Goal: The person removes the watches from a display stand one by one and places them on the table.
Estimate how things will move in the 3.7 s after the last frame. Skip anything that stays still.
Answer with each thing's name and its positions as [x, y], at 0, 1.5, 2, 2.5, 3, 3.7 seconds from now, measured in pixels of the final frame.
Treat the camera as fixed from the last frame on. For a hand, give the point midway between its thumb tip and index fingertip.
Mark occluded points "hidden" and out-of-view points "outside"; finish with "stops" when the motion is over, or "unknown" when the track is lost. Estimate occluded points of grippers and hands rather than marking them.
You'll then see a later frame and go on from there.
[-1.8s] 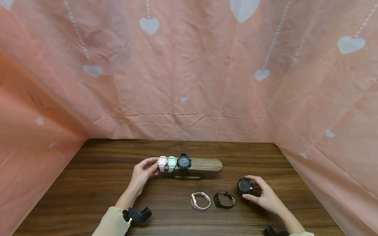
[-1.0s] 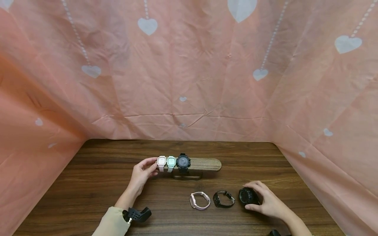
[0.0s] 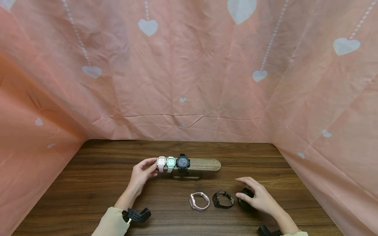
right hand: [239, 187] [219, 163] stops

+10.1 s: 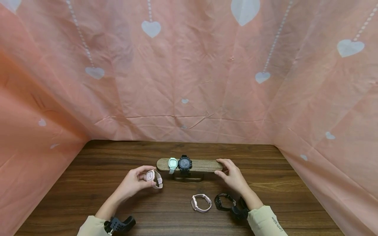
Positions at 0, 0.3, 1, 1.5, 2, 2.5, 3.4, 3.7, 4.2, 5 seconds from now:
pink square-faced watch: [154, 178] [157, 181] [168, 192] [177, 197] [176, 198] [175, 202] [178, 205] stops
left hand: [160, 176] [163, 181] [174, 191] [183, 196] [181, 197] [177, 201] [177, 202] [174, 194] [170, 182] [174, 171]

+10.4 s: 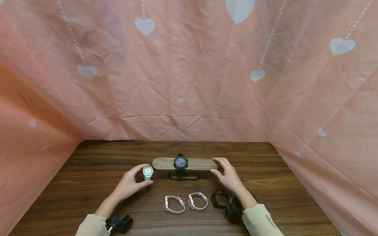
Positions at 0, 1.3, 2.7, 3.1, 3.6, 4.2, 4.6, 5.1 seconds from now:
mint green square-faced watch: [148, 172] [151, 187] [146, 200] [148, 203] stops
left hand: [155, 174] [160, 189] [152, 200] [151, 204] [151, 205] [152, 204] [154, 196] [157, 181]

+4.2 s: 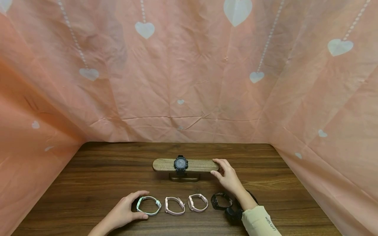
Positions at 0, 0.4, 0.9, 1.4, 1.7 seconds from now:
left hand: [152, 205] [154, 197] [157, 182] [164, 172] [168, 168]

